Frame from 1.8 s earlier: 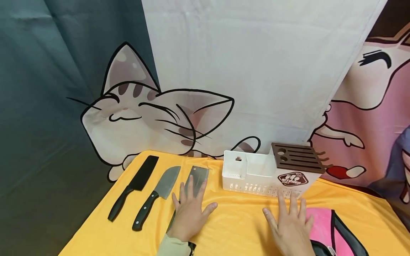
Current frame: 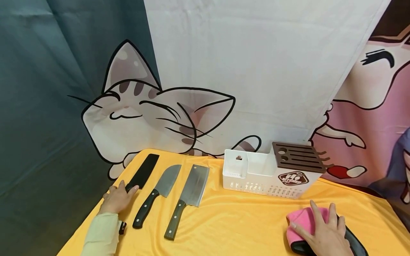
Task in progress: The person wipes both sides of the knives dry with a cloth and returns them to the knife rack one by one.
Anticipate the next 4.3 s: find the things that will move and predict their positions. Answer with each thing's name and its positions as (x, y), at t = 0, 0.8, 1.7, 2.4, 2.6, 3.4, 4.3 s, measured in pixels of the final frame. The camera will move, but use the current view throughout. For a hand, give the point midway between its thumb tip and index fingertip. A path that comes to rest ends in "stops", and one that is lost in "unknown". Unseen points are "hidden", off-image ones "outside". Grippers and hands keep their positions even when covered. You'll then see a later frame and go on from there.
all-black kitchen knife: (140, 177) (140, 177) (141, 176) (139, 175) (139, 173) (152, 164) (185, 166)
pink cloth with black trim: (310, 225) (308, 226) (313, 222) (323, 219) (324, 217) (322, 212) (309, 204)
left hand: (129, 185) (123, 195) (121, 192) (119, 191) (119, 190) (130, 182) (162, 182)
right hand: (304, 214) (303, 219) (314, 223) (331, 217) (332, 216) (331, 207) (316, 200)

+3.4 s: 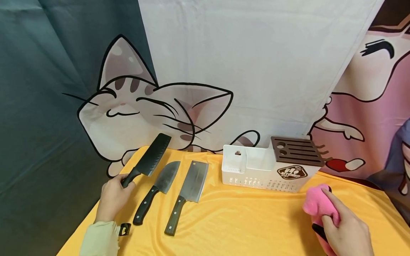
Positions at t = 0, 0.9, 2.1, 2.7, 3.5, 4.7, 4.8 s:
all-black kitchen knife: (149, 162) (182, 163) (218, 168) (234, 172) (249, 163) (263, 166) (264, 167)
pink cloth with black trim: (321, 206) (307, 198) (275, 192) (252, 191) (235, 191) (241, 188) (243, 187)
left hand: (129, 180) (160, 180) (196, 183) (211, 188) (218, 192) (217, 196) (217, 197)
right hand: (329, 201) (315, 195) (281, 194) (260, 198) (240, 196) (249, 190) (250, 189)

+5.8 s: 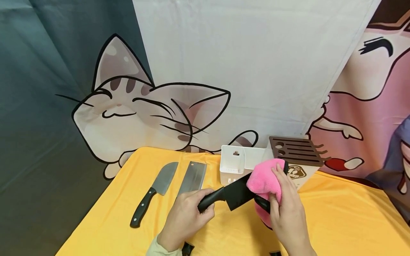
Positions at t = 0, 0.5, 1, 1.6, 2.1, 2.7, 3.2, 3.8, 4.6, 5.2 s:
all-black kitchen knife: (239, 192) (239, 187) (234, 183) (234, 174) (236, 173) (255, 173) (229, 193) (239, 192) (239, 184) (238, 183)
pink cloth with black trim: (265, 182) (268, 182) (255, 185) (239, 195) (230, 200) (233, 194) (248, 186) (271, 181) (286, 182) (287, 181)
left hand: (213, 201) (212, 198) (208, 195) (207, 193) (209, 195) (212, 198) (214, 200) (213, 201) (210, 195) (208, 195)
right hand: (273, 182) (276, 184) (261, 190) (245, 203) (236, 208) (239, 200) (256, 189) (278, 182) (297, 180) (298, 179)

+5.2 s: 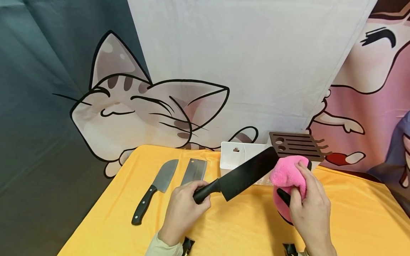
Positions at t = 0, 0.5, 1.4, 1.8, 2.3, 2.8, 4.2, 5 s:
all-black kitchen knife: (238, 180) (238, 179) (237, 178) (237, 176) (237, 176) (238, 175) (236, 170) (231, 168)
pink cloth with black trim: (288, 177) (286, 176) (284, 175) (284, 175) (283, 175) (280, 176) (271, 178) (266, 180)
left hand: (207, 193) (208, 191) (209, 190) (208, 189) (210, 189) (214, 189) (215, 191) (217, 197)
right hand: (299, 176) (298, 175) (296, 175) (296, 175) (294, 175) (291, 176) (280, 178) (275, 180)

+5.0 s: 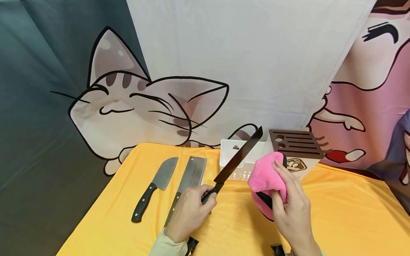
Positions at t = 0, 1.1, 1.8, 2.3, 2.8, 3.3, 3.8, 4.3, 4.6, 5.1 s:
all-black kitchen knife: (231, 166) (239, 158) (246, 159) (250, 152) (226, 180) (234, 181) (239, 179) (239, 176) (236, 174) (232, 170)
pink cloth with black trim: (266, 178) (227, 193) (225, 193) (230, 184) (246, 176) (259, 172) (271, 170) (270, 171) (265, 172) (254, 178)
left hand: (216, 195) (220, 200) (216, 206) (220, 201) (221, 204) (221, 208) (221, 207) (221, 206) (220, 203) (218, 204)
right hand: (274, 178) (234, 197) (230, 195) (239, 184) (254, 176) (267, 172) (281, 169) (279, 170) (272, 172) (260, 178)

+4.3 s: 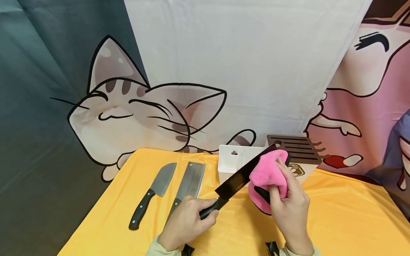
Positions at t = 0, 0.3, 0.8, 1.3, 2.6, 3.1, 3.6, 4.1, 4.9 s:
all-black kitchen knife: (238, 181) (235, 179) (231, 175) (229, 172) (236, 166) (252, 161) (229, 188) (238, 187) (242, 186)
pink cloth with black trim: (268, 176) (263, 177) (252, 183) (243, 188) (227, 200) (235, 192) (251, 182) (264, 179) (280, 177)
left hand: (220, 211) (219, 209) (216, 209) (215, 209) (219, 203) (219, 210) (219, 216) (224, 215) (222, 220)
right hand: (277, 174) (270, 176) (258, 183) (249, 189) (233, 202) (241, 192) (259, 181) (272, 176) (292, 170)

